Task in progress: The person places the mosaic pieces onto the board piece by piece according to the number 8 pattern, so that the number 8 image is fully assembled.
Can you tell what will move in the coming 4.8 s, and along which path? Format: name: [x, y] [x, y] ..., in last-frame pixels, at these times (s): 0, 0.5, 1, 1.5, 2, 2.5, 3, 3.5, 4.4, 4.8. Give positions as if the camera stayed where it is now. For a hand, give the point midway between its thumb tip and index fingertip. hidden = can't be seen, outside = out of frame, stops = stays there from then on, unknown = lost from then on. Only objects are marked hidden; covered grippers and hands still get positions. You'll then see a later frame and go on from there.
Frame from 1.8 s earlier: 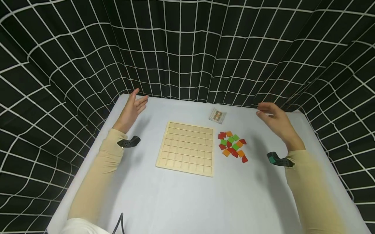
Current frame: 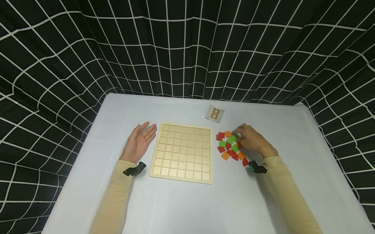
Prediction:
red quarter-circle mosaic piece: [221, 134] [221, 134] [221, 134] [221, 135] [223, 128] [222, 124] [216, 119] [205, 117] [196, 122] [195, 127]
right hand: [238, 138] [238, 138] [227, 133] [225, 136] [225, 128] [225, 123] [221, 120] [211, 115] [201, 119] [199, 124]

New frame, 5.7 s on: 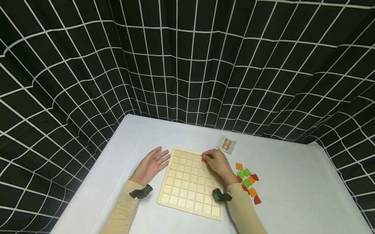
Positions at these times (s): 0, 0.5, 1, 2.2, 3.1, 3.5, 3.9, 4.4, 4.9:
orange square mosaic piece: [239, 166] [239, 166] [239, 166] [239, 166] [240, 166] [240, 165] [236, 157] [228, 146] [217, 140]
right hand: [206, 157] [206, 157] [212, 150] [242, 160] [242, 168] [244, 166] [243, 158] [235, 146] [224, 140]

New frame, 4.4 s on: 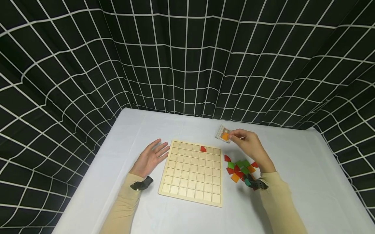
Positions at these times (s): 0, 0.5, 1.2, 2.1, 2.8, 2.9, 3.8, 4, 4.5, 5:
orange square mosaic piece: [226, 136] [215, 131] [200, 137] [197, 146] stops
left hand: [161, 141] [161, 141] [161, 141] [161, 140] [163, 142] [163, 141] [180, 157] stops
right hand: [233, 136] [222, 131] [207, 136] [202, 144] [202, 146] [202, 145] [202, 144] [205, 142] [228, 136] [237, 142]

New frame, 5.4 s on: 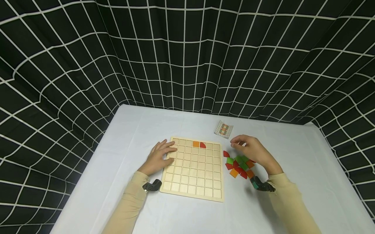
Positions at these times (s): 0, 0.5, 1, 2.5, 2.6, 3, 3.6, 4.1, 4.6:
red quarter-circle mosaic piece: [226, 154] [226, 154] [226, 153] [217, 144] [213, 142] [206, 136] [193, 136] [189, 139] [189, 143]
right hand: [235, 145] [231, 151] [228, 154] [221, 145] [218, 143] [213, 137] [200, 133] [196, 136] [195, 139]

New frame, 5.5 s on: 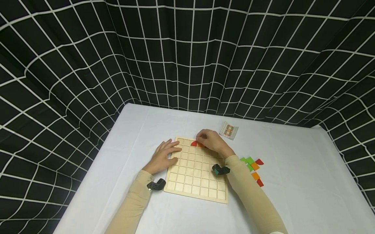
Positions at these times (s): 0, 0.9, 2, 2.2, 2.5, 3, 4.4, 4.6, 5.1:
green square mosaic piece: [235, 163] [235, 163] [235, 161] [235, 162] [236, 162] [237, 156] [217, 139] [215, 139] [211, 143]
right hand: [200, 139] [221, 136] [237, 160] [237, 162] [238, 164] [239, 155] [223, 139] [221, 139] [217, 142]

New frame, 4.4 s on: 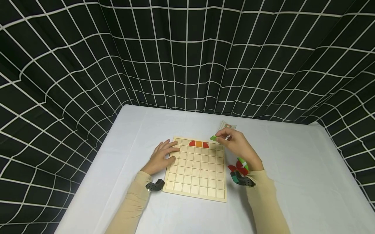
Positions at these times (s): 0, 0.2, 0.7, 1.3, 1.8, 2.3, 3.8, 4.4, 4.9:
green square mosaic piece: [214, 138] [212, 139] [209, 142] [209, 146] [205, 150] stops
right hand: [220, 138] [219, 138] [215, 141] [214, 145] [210, 149] [209, 150] [227, 141] [241, 150] [242, 155]

